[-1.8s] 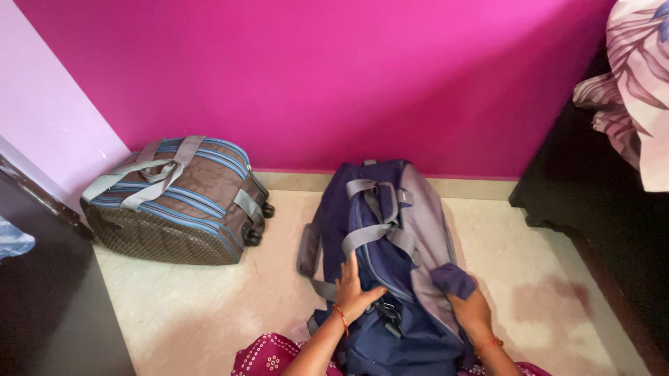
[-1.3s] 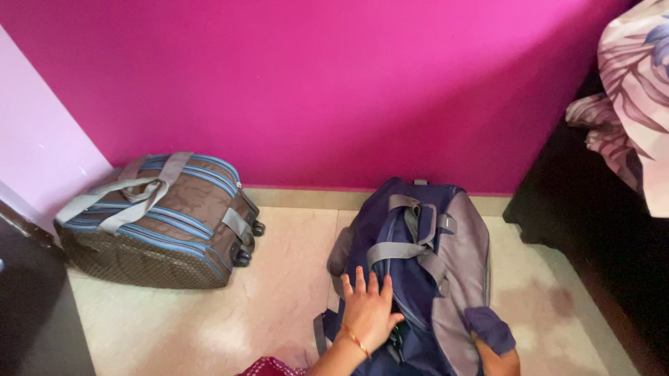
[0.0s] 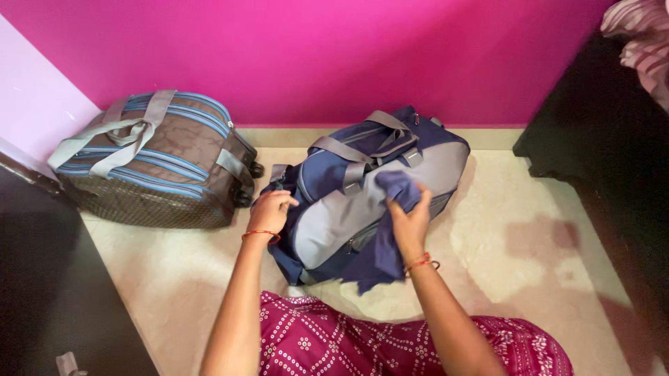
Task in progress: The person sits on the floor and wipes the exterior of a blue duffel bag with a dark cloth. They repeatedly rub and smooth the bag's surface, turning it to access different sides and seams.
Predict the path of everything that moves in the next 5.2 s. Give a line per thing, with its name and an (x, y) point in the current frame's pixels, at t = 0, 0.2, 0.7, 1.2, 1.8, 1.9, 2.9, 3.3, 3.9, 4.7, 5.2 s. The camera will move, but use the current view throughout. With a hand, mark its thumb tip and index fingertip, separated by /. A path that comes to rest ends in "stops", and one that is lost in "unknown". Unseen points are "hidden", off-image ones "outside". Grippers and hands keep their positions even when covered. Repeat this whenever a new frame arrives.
dark blue cloth: (387, 228) (386, 183) (352, 209) (447, 151) (420, 200) (451, 179) (409, 165) (428, 165) (455, 193) (451, 160) (441, 199)
left hand: (290, 202)/(298, 198) (313, 206)/(302, 207) (310, 204)/(306, 211) (327, 203)/(315, 208) (370, 221)/(364, 199) (372, 232)/(370, 213) (303, 190)/(294, 179) (331, 199)/(328, 187) (342, 211)/(331, 191) (331, 199)/(302, 197) (331, 203)/(305, 200)
right hand: (389, 201)/(409, 186) (379, 197)/(396, 171) (357, 229)/(340, 212) (440, 174)/(446, 156) (438, 192)/(430, 194) (451, 187)/(445, 184) (421, 177)/(411, 172) (418, 191)/(422, 176) (419, 208)/(441, 196) (426, 179)/(439, 167) (442, 195)/(447, 187)

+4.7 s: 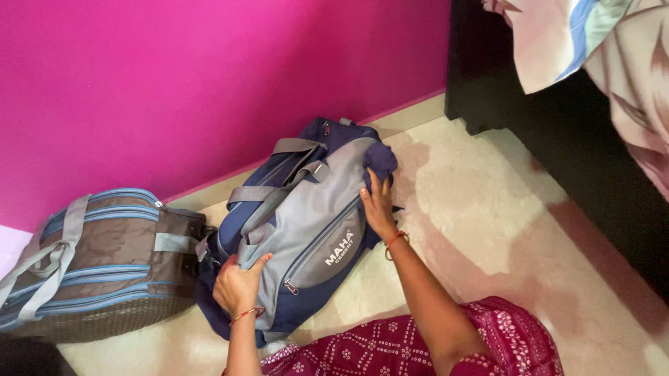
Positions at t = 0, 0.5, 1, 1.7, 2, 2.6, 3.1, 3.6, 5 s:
blue and grey duffel bag: (296, 228) (300, 225) (302, 223) (304, 222) (305, 215) (313, 213) (307, 216) stops
dark blue cloth: (380, 164) (396, 198) (381, 245) (361, 225) (358, 223) (323, 302) (411, 221) (402, 224) (397, 174)
left hand: (271, 255)/(243, 263) (276, 256)/(251, 262) (280, 257)/(254, 262) (270, 286)/(227, 300) (271, 289)/(245, 291) (271, 263)/(253, 261) (269, 267)/(250, 266) (258, 258)/(247, 265) (257, 255)/(252, 261)
right hand: (365, 192)/(374, 174) (394, 195)/(397, 184) (375, 231)/(381, 224) (331, 265)/(348, 231) (332, 264)/(345, 229) (329, 333)/(325, 329) (382, 219)/(391, 212) (387, 210)/(381, 206) (385, 184)/(402, 172)

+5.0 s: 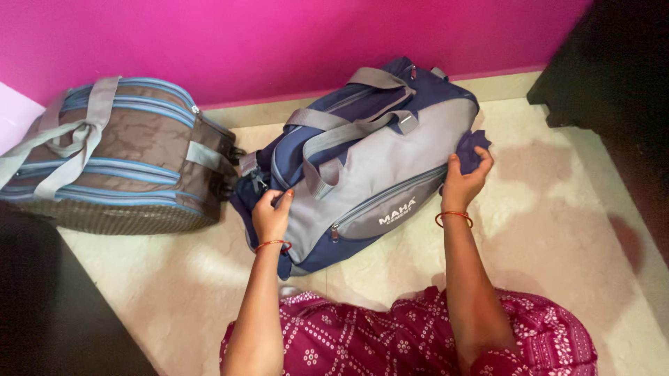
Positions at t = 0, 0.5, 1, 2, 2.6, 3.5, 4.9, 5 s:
blue and grey duffel bag: (355, 164) (351, 168) (344, 172) (349, 171) (350, 172) (351, 176) (348, 176) (343, 179)
dark blue cloth: (471, 149) (302, 226) (473, 115) (329, 245) (459, 161) (396, 239) (335, 192) (336, 193)
left hand: (291, 192)/(283, 195) (281, 192)/(281, 205) (287, 188)/(284, 204) (301, 200)/(292, 196) (295, 197)/(291, 200) (288, 194)/(289, 197) (273, 184)/(280, 195) (301, 198)/(289, 210)
right hand: (454, 156)/(478, 149) (307, 264)/(286, 250) (459, 137)/(464, 109) (353, 266)/(344, 266) (428, 184)/(448, 160) (405, 217)/(405, 222) (298, 205)/(297, 174) (297, 209)/(300, 174)

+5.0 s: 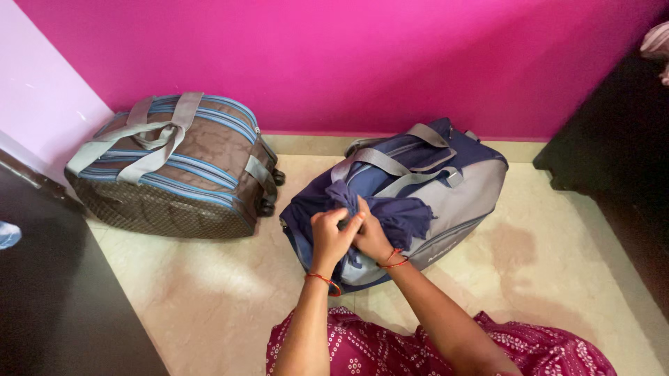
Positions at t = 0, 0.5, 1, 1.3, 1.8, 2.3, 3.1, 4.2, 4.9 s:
blue and grey duffel bag: (399, 201) (402, 204) (387, 204) (395, 201) (391, 209) (391, 214) (403, 211) (390, 210) (389, 212)
dark blue cloth: (385, 214) (389, 215) (411, 273) (395, 244) (429, 211) (445, 270) (446, 215) (442, 271) (510, 225)
left hand: (360, 214)/(345, 224) (377, 239)/(348, 250) (394, 251)/(390, 235) (395, 248)/(400, 247) (417, 279)/(413, 288) (428, 287)/(427, 281) (466, 314)/(445, 298) (409, 251)/(401, 232) (438, 348)/(458, 337)
right hand: (347, 226)/(353, 194) (347, 227)/(336, 195) (383, 319)/(362, 299) (408, 242)/(394, 214) (444, 203)/(432, 188) (459, 272)/(452, 253) (448, 238)/(455, 206) (453, 268)/(436, 242) (526, 207)/(561, 194)

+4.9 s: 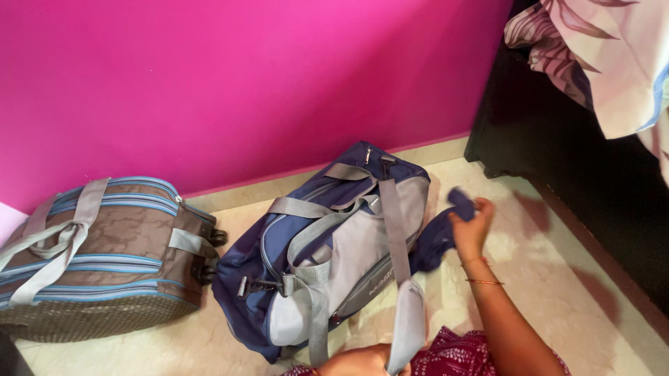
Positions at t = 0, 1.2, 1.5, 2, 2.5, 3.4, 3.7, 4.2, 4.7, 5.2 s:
blue and grey duffel bag: (322, 249) (319, 238) (319, 243) (317, 244) stops
dark blue cloth: (441, 232) (376, 233) (367, 227) (387, 179) (376, 223) (389, 189) (364, 210) (351, 230) (393, 184) (386, 204)
left hand: outside/(410, 362) (243, 254)/(222, 236) (268, 255)/(244, 231) (356, 300)/(362, 300) (369, 294)/(364, 295) (354, 281)/(341, 258) (351, 283)/(339, 261) (355, 277)/(347, 285) (350, 280)/(343, 287) (364, 285)/(348, 289)
right hand: (451, 211)/(476, 194) (353, 261)/(354, 239) (358, 252)/(354, 230) (374, 189)/(382, 182) (350, 243)/(340, 237) (371, 215)/(374, 204) (338, 235)/(337, 227) (319, 262)/(328, 257) (381, 193)/(386, 192) (344, 221)/(346, 211)

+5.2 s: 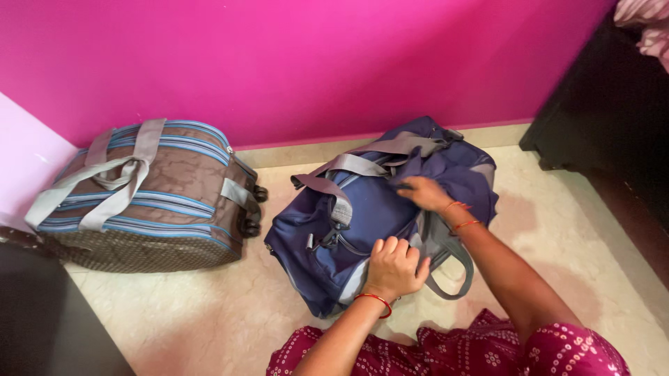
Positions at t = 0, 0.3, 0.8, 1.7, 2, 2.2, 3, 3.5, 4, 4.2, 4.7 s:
blue and grey duffel bag: (376, 209) (374, 207) (378, 216) (378, 216) (373, 221) (373, 214) (375, 213) (383, 201) (398, 210) (396, 207) (402, 211)
dark blue cloth: (444, 180) (394, 197) (467, 169) (463, 159) (432, 171) (433, 174) (474, 150) (383, 262) (475, 234) (438, 246) (491, 229)
left hand: (427, 260)/(410, 261) (423, 258)/(408, 261) (394, 243)/(385, 240) (421, 283)/(423, 279) (416, 285)/(417, 284) (420, 282)/(420, 281) (414, 249)/(405, 250) (331, 218)/(333, 208) (396, 243)/(388, 211) (396, 237)/(388, 208) (401, 282)/(393, 233)
right hand: (397, 193)/(399, 183) (355, 223)/(348, 231) (454, 191)/(459, 180) (479, 178)/(483, 167) (455, 163)/(446, 153) (406, 192)/(416, 170) (486, 175)/(479, 157) (409, 296)/(387, 298) (458, 244)/(460, 235) (423, 266)/(422, 257) (468, 230)/(482, 217)

